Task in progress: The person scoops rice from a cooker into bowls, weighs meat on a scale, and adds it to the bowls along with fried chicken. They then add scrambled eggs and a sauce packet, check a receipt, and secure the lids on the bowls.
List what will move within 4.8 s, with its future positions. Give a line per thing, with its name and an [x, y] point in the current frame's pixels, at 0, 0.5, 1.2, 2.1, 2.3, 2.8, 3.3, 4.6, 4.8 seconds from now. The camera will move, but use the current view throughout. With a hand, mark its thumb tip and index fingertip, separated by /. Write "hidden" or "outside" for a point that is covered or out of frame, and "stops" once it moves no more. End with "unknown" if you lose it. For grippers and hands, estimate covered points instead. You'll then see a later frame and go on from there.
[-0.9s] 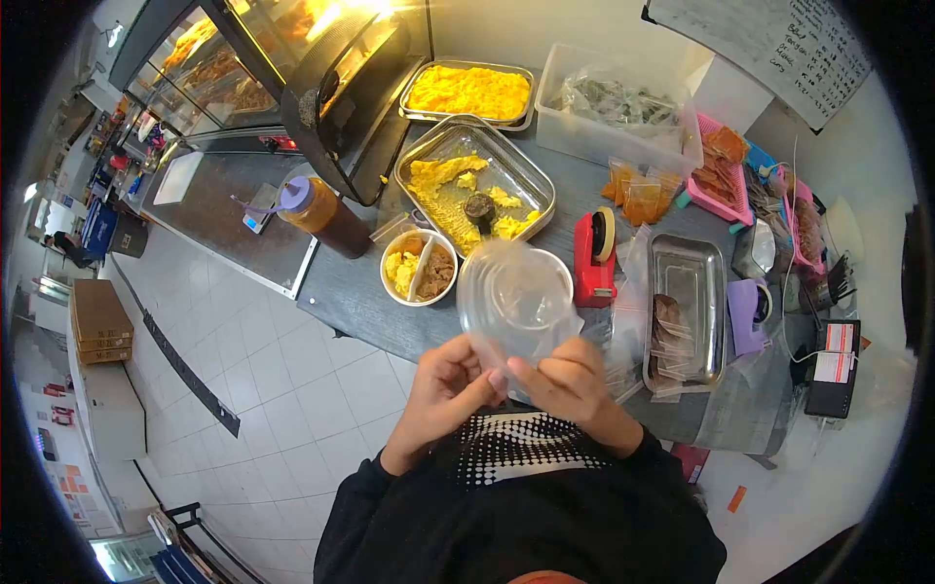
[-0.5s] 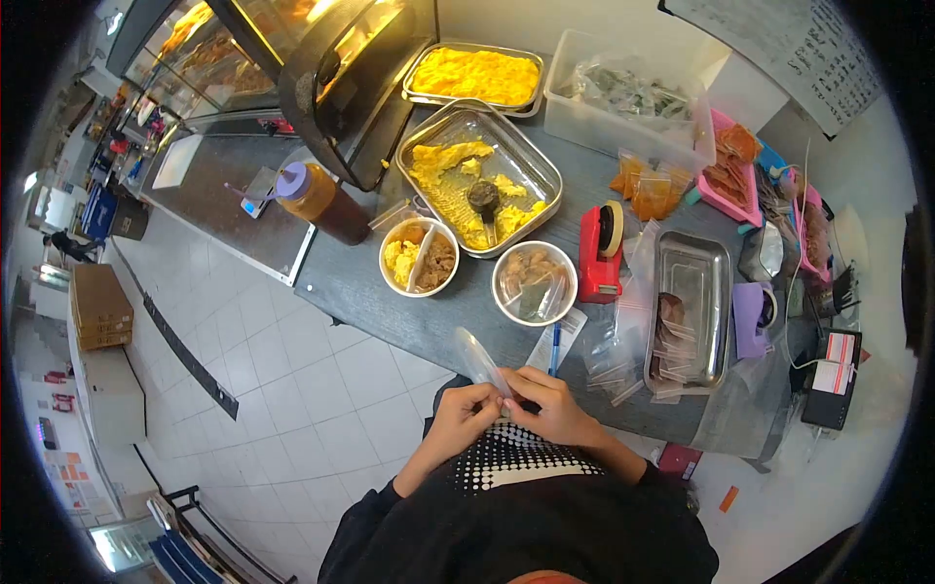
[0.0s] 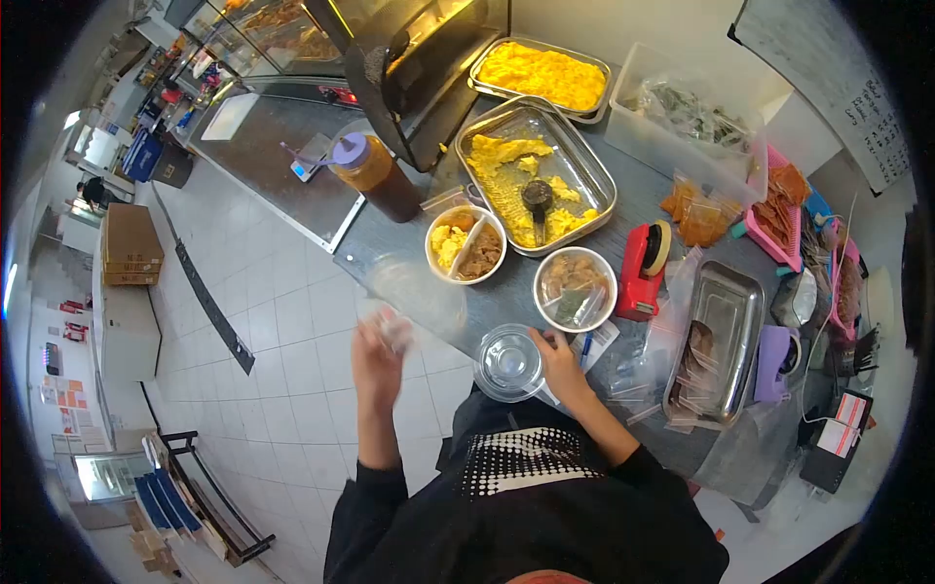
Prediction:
clear round plastic lid: [415, 296] [453, 242] [447, 244] [456, 244] [454, 251] [451, 265] [577, 286] [584, 280] [584, 280]
white bowl of egg and meat: [466, 244] [466, 244] [448, 246] [457, 246] [454, 253] [452, 266] [576, 287] stops
white paper receipt: [587, 352] [587, 352] [587, 352] [587, 352] [587, 352] [587, 352] [587, 352] [682, 363] [727, 396]
left hand: [374, 327]/[387, 318] [416, 262]/[420, 273] [415, 235]/[422, 238] [451, 231]/[444, 204] [428, 232]/[432, 231] [420, 240]/[425, 245] [560, 234]/[556, 237] [649, 396]/[666, 380] [687, 404]/[695, 382]
right hand: [547, 355]/[537, 329] [472, 302]/[474, 268] [444, 242]/[444, 213] [481, 217]/[474, 215] [483, 224]/[483, 227] [487, 266]/[491, 261] [517, 360]/[523, 349] [801, 398]/[799, 383] [718, 401]/[717, 380]

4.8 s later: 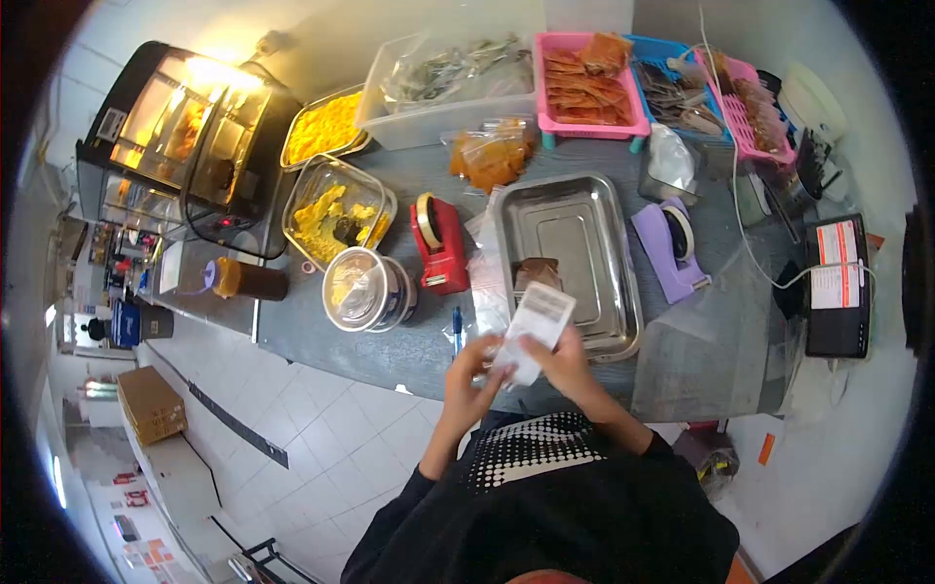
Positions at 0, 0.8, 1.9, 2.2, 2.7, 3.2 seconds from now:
clear round plastic lid: [355, 288] [355, 288] [357, 289] [350, 292] [640, 383] [756, 361]
white bowl of egg and meat: [359, 289] [359, 289] [355, 290] [350, 292] [639, 385] [756, 362]
white paper receipt: [532, 333] [427, 309] [361, 286] [349, 293] [669, 397] [764, 362]
left hand: [490, 357]/[480, 333] [437, 326]/[441, 325] [337, 287]/[326, 264] [326, 295]/[347, 285] [587, 372]/[593, 348] [737, 367]/[725, 340]
right hand: [529, 342]/[529, 317] [407, 327]/[420, 260] [372, 284]/[400, 249] [346, 292]/[375, 259] [677, 398]/[669, 366] [767, 393]/[770, 369]

